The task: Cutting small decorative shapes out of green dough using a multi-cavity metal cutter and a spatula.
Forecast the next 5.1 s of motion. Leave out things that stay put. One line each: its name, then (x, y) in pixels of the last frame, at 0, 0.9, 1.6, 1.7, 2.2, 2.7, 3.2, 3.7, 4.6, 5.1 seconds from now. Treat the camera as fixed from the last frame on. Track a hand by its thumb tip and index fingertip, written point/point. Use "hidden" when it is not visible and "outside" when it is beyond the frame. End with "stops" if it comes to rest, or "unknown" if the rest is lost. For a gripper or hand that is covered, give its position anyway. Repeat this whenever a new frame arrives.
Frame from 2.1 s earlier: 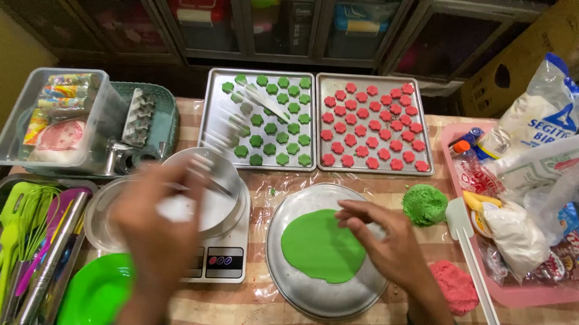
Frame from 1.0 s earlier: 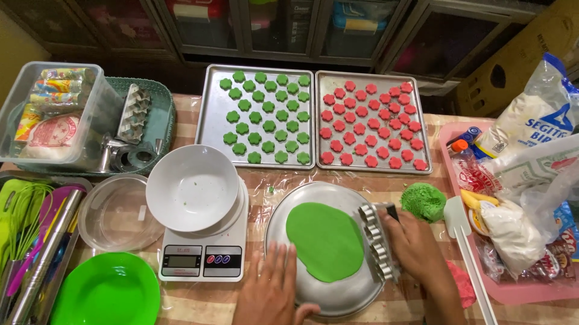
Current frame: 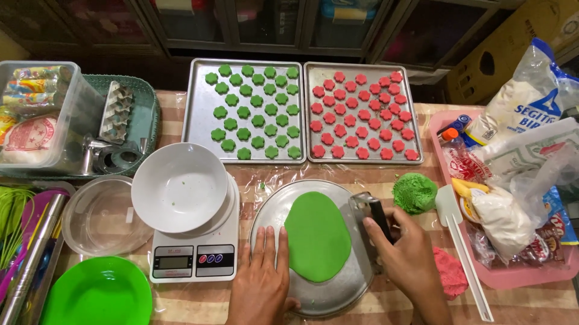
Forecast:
multi-cavity metal cutter with black handle: (372, 227) (334, 233) stops
right hand: (367, 222)/(366, 221) (339, 233)/(342, 203) (340, 235)/(344, 203) (340, 235)/(344, 203) (339, 236)/(343, 204) (338, 234)/(342, 206) (341, 234)/(344, 206) (341, 235)/(343, 205) (347, 234)/(350, 205) (339, 236)/(344, 206)

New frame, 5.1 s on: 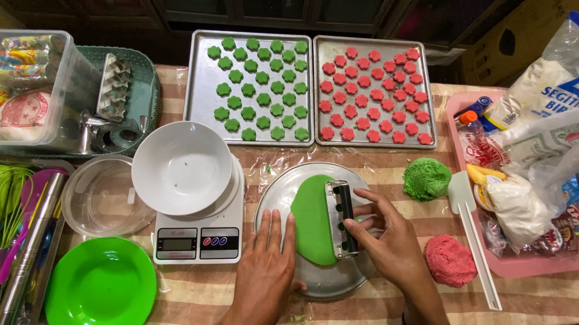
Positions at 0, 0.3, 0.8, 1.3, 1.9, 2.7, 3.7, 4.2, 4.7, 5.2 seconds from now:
right hand: (348, 223)/(353, 192) (334, 189)/(346, 157) (305, 188)/(321, 162) (307, 186)/(319, 167) (310, 184)/(323, 165) (309, 184)/(325, 164) (308, 183)/(326, 160) (306, 187)/(322, 154) (316, 183)/(328, 157) (302, 187)/(320, 154)

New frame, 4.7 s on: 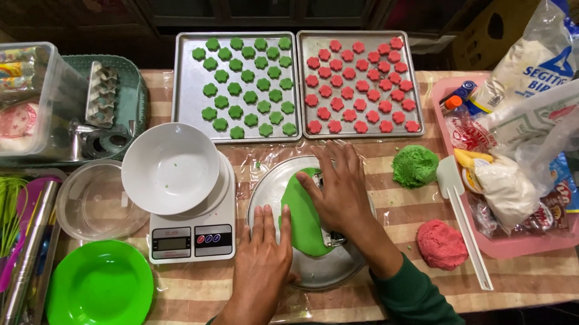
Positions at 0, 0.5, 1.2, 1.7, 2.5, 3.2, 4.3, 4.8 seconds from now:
white spatula: (461, 217) (461, 217) (461, 217) (461, 217) (461, 217) (472, 211) (327, 228) (310, 235)
left hand: (300, 284)/(286, 209) (301, 285)/(286, 209) (299, 280)/(285, 209) (303, 285)/(285, 209) (304, 290)/(282, 213) (306, 271)/(278, 205) (301, 223)/(289, 185) (283, 205)/(284, 216)
right hand: (301, 175)/(313, 150) (289, 180)/(305, 147) (302, 172)/(309, 140) (304, 169)/(314, 138) (381, 175)/(385, 158) (451, 220)/(457, 220) (342, 270)/(339, 240) (331, 289)/(328, 260)

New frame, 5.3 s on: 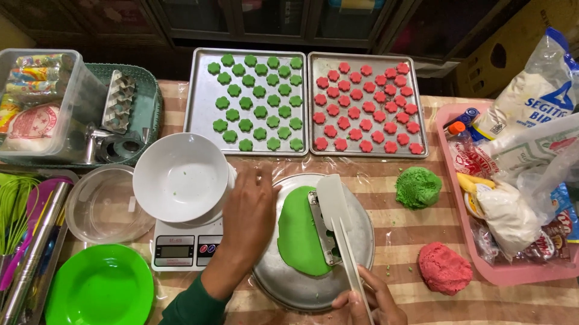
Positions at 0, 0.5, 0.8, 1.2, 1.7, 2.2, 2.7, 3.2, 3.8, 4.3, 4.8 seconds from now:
white spatula: (343, 240) (324, 245) (315, 249) (338, 239) (333, 233) (361, 220) (359, 192) (346, 185) (323, 219) (319, 223) (317, 222)
left hand: (278, 189)/(270, 168) (303, 211)/(302, 219) (284, 195)/(289, 197) (283, 204)/(275, 186) (309, 237)/(297, 198) (318, 235)/(314, 211) (332, 267)/(330, 228) (328, 255)/(330, 218) (305, 243)/(299, 206) (308, 242)/(300, 203) (310, 243)/(299, 203)
right hand: (354, 293)/(357, 266) (340, 298)/(334, 274) (332, 304)/(326, 280) (356, 291)/(356, 261) (351, 287)/(344, 255) (362, 284)/(362, 259) (336, 244)/(343, 213) (332, 237)/(334, 214) (332, 269)/(336, 240) (332, 271)/(329, 244) (329, 278)/(325, 243)

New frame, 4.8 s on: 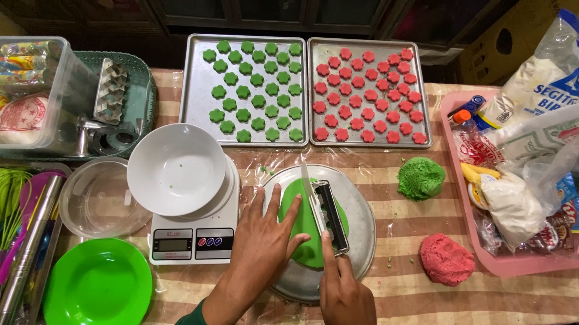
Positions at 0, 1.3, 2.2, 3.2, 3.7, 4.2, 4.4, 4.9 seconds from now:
white spatula: (317, 215) (315, 216) (321, 227) (317, 221) (317, 234) (318, 233) (323, 242) (321, 246)
left hand: (309, 236)/(298, 195) (310, 232)/(286, 189) (322, 257)/(287, 192) (291, 289)/(294, 195) stops
right hand: (328, 270)/(324, 236) (337, 273)/(319, 235) (344, 301)/(329, 249) (350, 292)/(323, 240) (333, 311)/(323, 253) (330, 298)/(323, 254) (346, 306)/(328, 260) (326, 307)/(323, 265)

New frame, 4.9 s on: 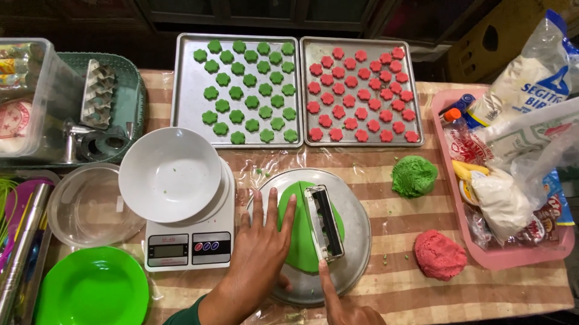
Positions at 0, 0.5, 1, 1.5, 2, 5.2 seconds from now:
white spatula: (318, 246) (318, 248) (316, 225) (314, 224) (322, 254) hidden
right hand: (325, 306)/(321, 265) (337, 303)/(322, 269) (344, 293)/(321, 242) (342, 291)/(318, 239) (341, 302)/(326, 270) unknown

